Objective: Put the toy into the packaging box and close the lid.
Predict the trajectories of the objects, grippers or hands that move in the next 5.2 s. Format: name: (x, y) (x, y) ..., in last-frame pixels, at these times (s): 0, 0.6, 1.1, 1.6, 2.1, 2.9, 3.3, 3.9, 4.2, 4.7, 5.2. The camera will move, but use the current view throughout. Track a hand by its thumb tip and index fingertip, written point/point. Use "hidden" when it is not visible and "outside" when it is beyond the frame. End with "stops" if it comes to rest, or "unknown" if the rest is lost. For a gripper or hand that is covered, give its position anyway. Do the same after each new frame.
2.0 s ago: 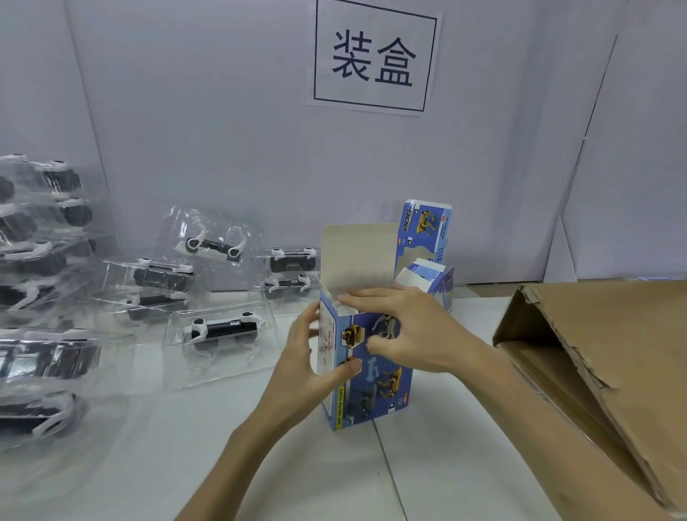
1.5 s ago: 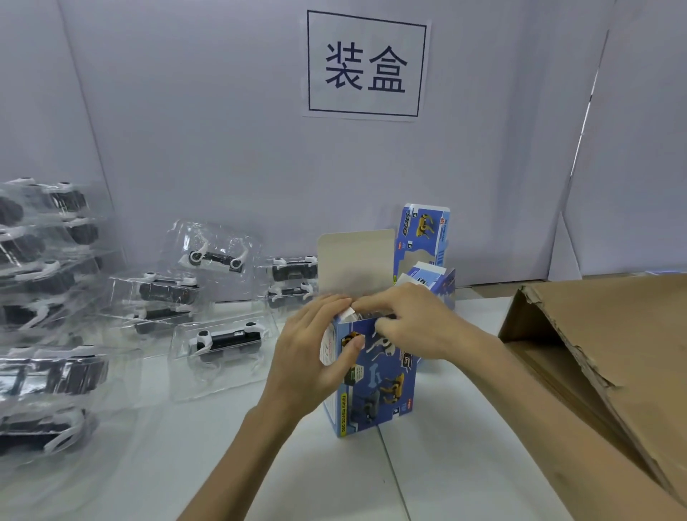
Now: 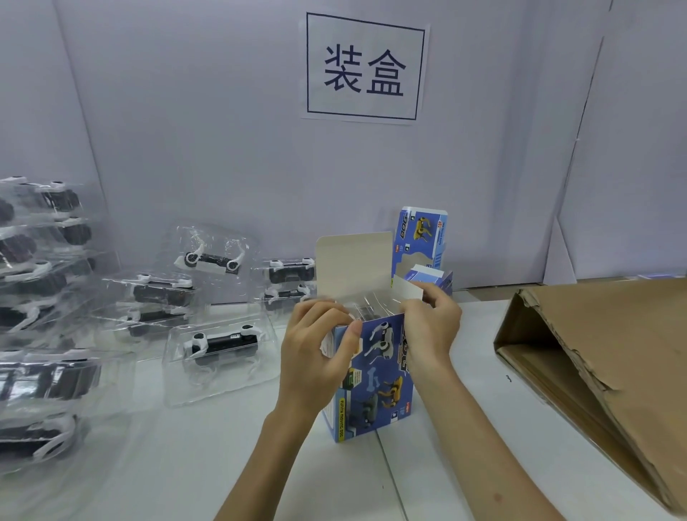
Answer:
robot dog toy in clear tray: (370, 307) (367, 308) (361, 319) hidden hidden hidden hidden hidden hidden hidden hidden
left hand: (354, 317)/(353, 324) (352, 316)/(351, 324) (329, 317)/(344, 316) (326, 323)/(339, 305) (329, 334)/(338, 321) (316, 334)/(319, 321) (348, 341)/(350, 315) (359, 342)/(361, 322) (379, 352)/(379, 324) (363, 342)/(358, 310) (352, 333)/(355, 313)
right hand: (409, 301)/(409, 282) (387, 283)/(394, 305) (393, 312)/(384, 270) (378, 312)/(392, 317) (363, 314)/(348, 306) (360, 319)/(346, 299) (373, 322)/(345, 300) (397, 327)/(387, 317) (394, 323)/(386, 319) (392, 342)/(387, 312) (397, 344)/(389, 320)

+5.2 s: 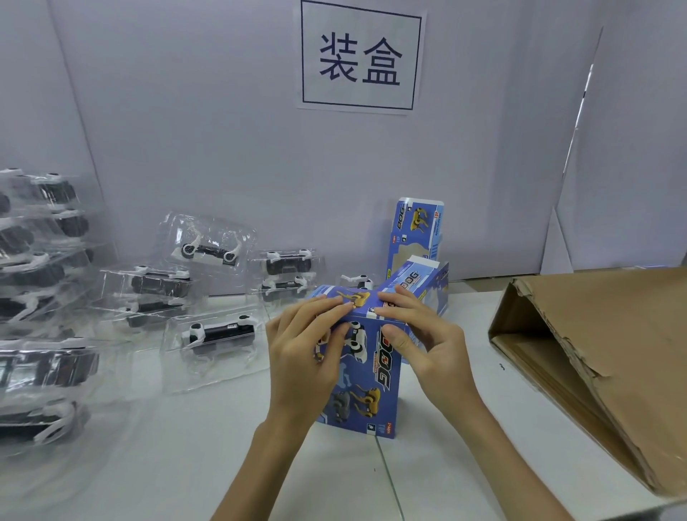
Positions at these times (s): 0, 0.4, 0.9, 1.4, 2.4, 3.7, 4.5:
blue DOG toy box: (360, 363) (357, 365) (357, 361) (359, 362) (373, 368) (331, 337) (524, 233)
robot dog toy in clear tray: hidden hidden hidden hidden hidden (333, 317) (520, 220)
left hand: (344, 320)/(348, 301) (345, 320)/(344, 310) (333, 319)/(328, 302) (321, 318)/(325, 316) (368, 353)/(347, 311) (359, 362)/(362, 323) (329, 349)/(310, 302)
right hand: (388, 331)/(380, 307) (388, 329)/(380, 309) (396, 317)/(385, 309) (396, 316)/(390, 307) (394, 295)/(420, 317) (392, 336)/(398, 343) (536, 252)/(535, 257)

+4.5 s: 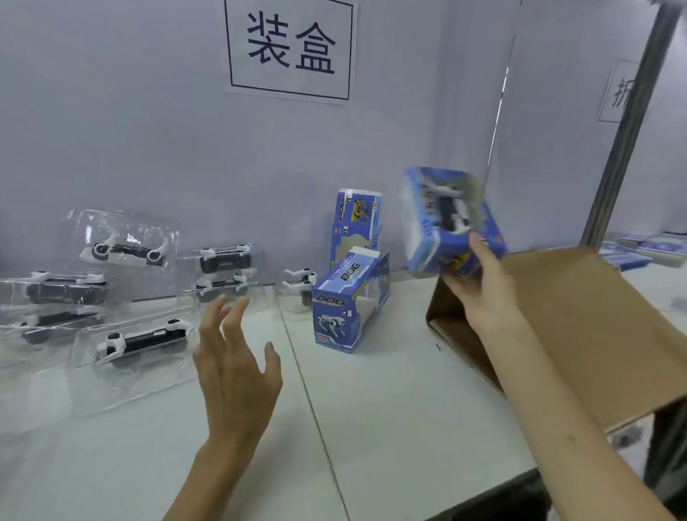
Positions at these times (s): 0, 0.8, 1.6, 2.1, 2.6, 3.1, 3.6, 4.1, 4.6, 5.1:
blue DOG toy box: (351, 299) (315, 304) (249, 296) (231, 315) (148, 301) (105, 274) (144, 386) (136, 412) (161, 445) (210, 426)
robot dog toy in clear tray: (143, 347) (143, 347) (143, 347) (143, 347) (143, 347) (196, 328) (316, 387) (358, 345) (331, 414) (355, 344)
left hand: (268, 348)/(244, 300) (288, 377)/(265, 344) (237, 312)/(288, 318) (239, 314)/(279, 303) (134, 288)/(183, 280) (107, 247)/(127, 253) (190, 384)/(204, 297) (178, 420)/(210, 318) (189, 448)/(248, 334) (230, 406)/(266, 322)
right hand: (462, 239)/(462, 243) (319, 307)/(342, 266) (353, 311)/(327, 303) (328, 324)/(299, 336) (255, 350)/(252, 336) (218, 347)/(223, 325) (343, 427)/(349, 366) (356, 371)/(358, 318) (356, 446)/(319, 375) (405, 304)/(395, 270)

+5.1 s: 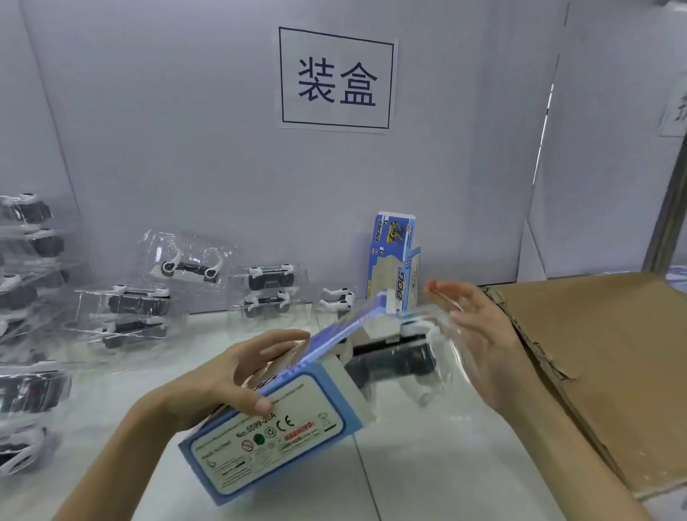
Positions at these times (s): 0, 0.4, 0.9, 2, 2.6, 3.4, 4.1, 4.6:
blue DOG toy box: (284, 414) (342, 386) (360, 382) (362, 382) (361, 385) (347, 379) stops
robot dog toy in clear tray: (397, 360) (416, 285) (368, 325) (365, 318) (364, 321) (358, 319) hidden hidden
left hand: (278, 413)/(310, 337) (335, 377)/(349, 319) (325, 367)/(346, 336) (354, 352)/(351, 334) (351, 352)/(352, 335) (312, 339)/(345, 318) (304, 349)/(327, 322) (322, 350)/(328, 330)
right hand: (444, 326)/(434, 292) (481, 235)/(441, 236) (376, 308)/(346, 299) (371, 298)/(372, 262) (392, 302)/(386, 292) (377, 310)/(380, 270) (355, 318)/(344, 292) (348, 316)/(337, 303)

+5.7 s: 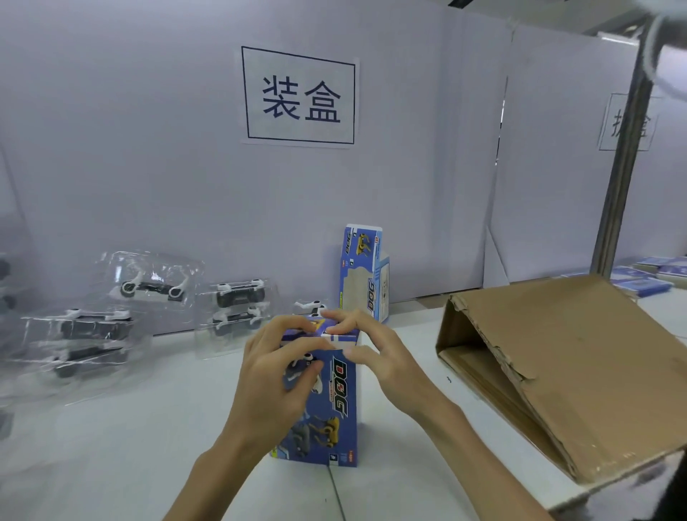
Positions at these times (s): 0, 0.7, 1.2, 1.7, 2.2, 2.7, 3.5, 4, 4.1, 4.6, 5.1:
blue DOG toy box: (317, 395) (315, 395) (313, 393) (314, 393) (323, 397) (318, 397) (314, 393) (324, 396) (333, 357) (618, 347) hidden
robot dog toy in clear tray: hidden hidden hidden hidden hidden hidden hidden (317, 374) (328, 339) (630, 320) hidden
left hand: (318, 362)/(332, 340) (320, 358)/(332, 342) (294, 350)/(293, 330) (294, 349)/(294, 338) (325, 347)/(323, 345) (310, 357)/(309, 347) (330, 414)/(287, 373) (283, 451)/(283, 359) (283, 428)/(261, 345) (279, 415)/(275, 390) (281, 412)/(282, 385)
right hand: (340, 344)/(329, 337) (335, 358)/(325, 320) (340, 360)/(330, 323) (342, 356)/(330, 329) (335, 321)/(347, 310) (337, 322)/(336, 314) (357, 318)/(340, 318) (362, 374)/(346, 386) (365, 345)/(357, 352) (533, 311)/(538, 315) (366, 273)/(364, 260)

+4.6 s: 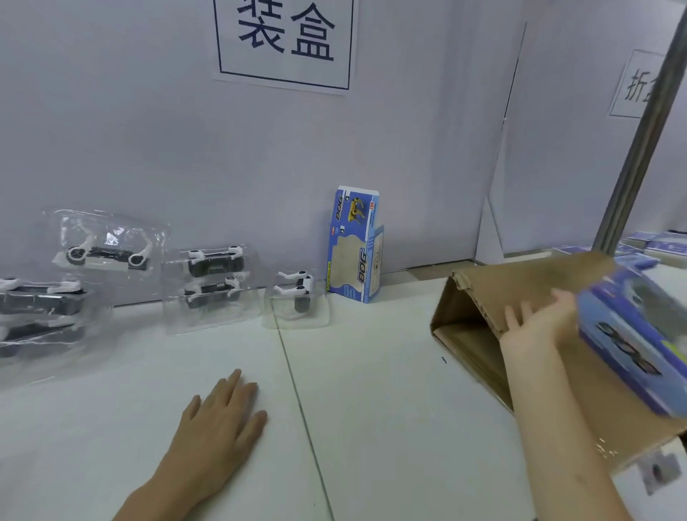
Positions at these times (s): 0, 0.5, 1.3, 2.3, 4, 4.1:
robot dog toy in clear tray: (296, 295) (296, 295) (315, 294) (355, 293) hidden hidden
left hand: (261, 404)/(256, 373) (263, 403)/(263, 368) (265, 328)/(245, 311) (360, 249)/(322, 218) unknown
right hand: (547, 295)/(549, 298) (361, 245)/(360, 230) (344, 326)/(323, 326) (353, 345)/(368, 320) unknown

